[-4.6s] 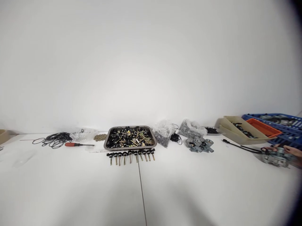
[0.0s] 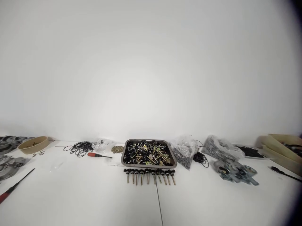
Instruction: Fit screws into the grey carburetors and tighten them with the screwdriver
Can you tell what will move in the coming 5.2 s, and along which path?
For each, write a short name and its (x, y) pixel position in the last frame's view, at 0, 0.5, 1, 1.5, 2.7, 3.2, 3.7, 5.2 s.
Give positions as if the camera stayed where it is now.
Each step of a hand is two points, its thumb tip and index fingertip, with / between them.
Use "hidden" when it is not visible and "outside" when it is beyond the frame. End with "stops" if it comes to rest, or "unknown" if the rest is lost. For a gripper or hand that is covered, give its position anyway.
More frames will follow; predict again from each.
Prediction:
black plastic ring-shaped carburetor float: hidden hidden hidden hidden hidden hidden (155, 141) (146, 177)

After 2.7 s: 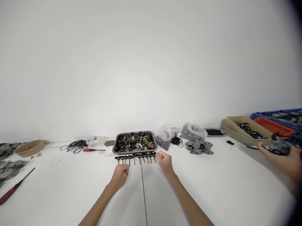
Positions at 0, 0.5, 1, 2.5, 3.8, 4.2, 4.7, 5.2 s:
black plastic ring-shaped carburetor float: hidden hidden (141, 133) (131, 161) (124, 157) (123, 156) (122, 155) (120, 153)
left hand: (124, 175)/(125, 177) (124, 169)/(125, 169) (127, 175)/(128, 176) (133, 166)/(132, 154) (122, 157)/(126, 159) (119, 153)/(126, 158) (120, 154)/(124, 158) (122, 156)/(123, 151)
right hand: (159, 154)/(166, 158) (157, 154)/(164, 158) (141, 133)/(141, 129) (132, 160)/(136, 164) (137, 156)/(136, 163) (137, 158)/(135, 165) (135, 160)/(134, 167) (135, 161)/(135, 168)

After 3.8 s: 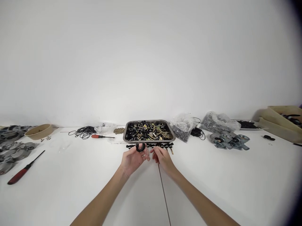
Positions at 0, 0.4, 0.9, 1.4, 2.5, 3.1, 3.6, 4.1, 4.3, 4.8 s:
black plastic ring-shaped carburetor float: (141, 147) (138, 145) (137, 144) (135, 142) (149, 154) (139, 147) (127, 140) (131, 140) (128, 137) (129, 137)
left hand: (137, 146)/(143, 149) (134, 142)/(142, 147) (135, 143)/(139, 148) (138, 145)/(137, 139) (150, 158)/(150, 150) (144, 149)/(141, 143) (131, 142)/(127, 135) (133, 143)/(130, 135) (128, 140)/(126, 138) (128, 143)/(131, 141)
right hand: (154, 147)/(151, 153) (153, 149)/(150, 156) (151, 151)/(150, 158) (151, 151)/(150, 160) (152, 151)/(154, 159) (153, 150)/(151, 155) (152, 152)/(151, 158) (151, 153)/(150, 159) stops

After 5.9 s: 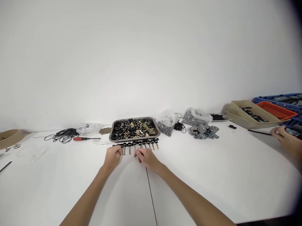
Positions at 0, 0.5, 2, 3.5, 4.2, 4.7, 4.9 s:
left hand: (116, 154)/(119, 156) (116, 154)/(120, 157) (118, 155)/(121, 158) (124, 160)/(131, 156) (125, 161)/(130, 157) stops
right hand: (136, 151)/(136, 159) (136, 151)/(136, 160) (136, 152)/(136, 159) (135, 158)/(136, 162) (134, 161)/(138, 164) stops

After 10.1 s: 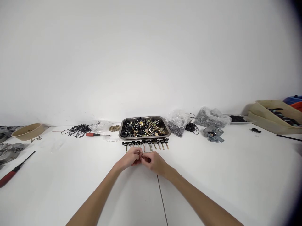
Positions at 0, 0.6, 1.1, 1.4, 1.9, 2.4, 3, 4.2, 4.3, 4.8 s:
black plastic ring-shaped carburetor float: (123, 134) (123, 134) (123, 134) (125, 132) (127, 130) (124, 129) (144, 153) (138, 153) (138, 153) (140, 156)
left hand: (137, 160)/(139, 156) (137, 160)/(140, 156) (136, 157)/(141, 154) (132, 137)/(132, 136) (129, 135)/(124, 131) (129, 132)/(124, 131) (141, 151)/(143, 147) (135, 148)/(139, 146) (135, 148)/(139, 146) (137, 152)/(143, 150)
right hand: (143, 160)/(148, 163) (143, 160)/(148, 163) (144, 157)/(150, 161) (145, 154)/(148, 161) (147, 154)/(154, 159) (147, 153)/(155, 159) (149, 147)/(146, 149) (145, 152)/(143, 153) stops

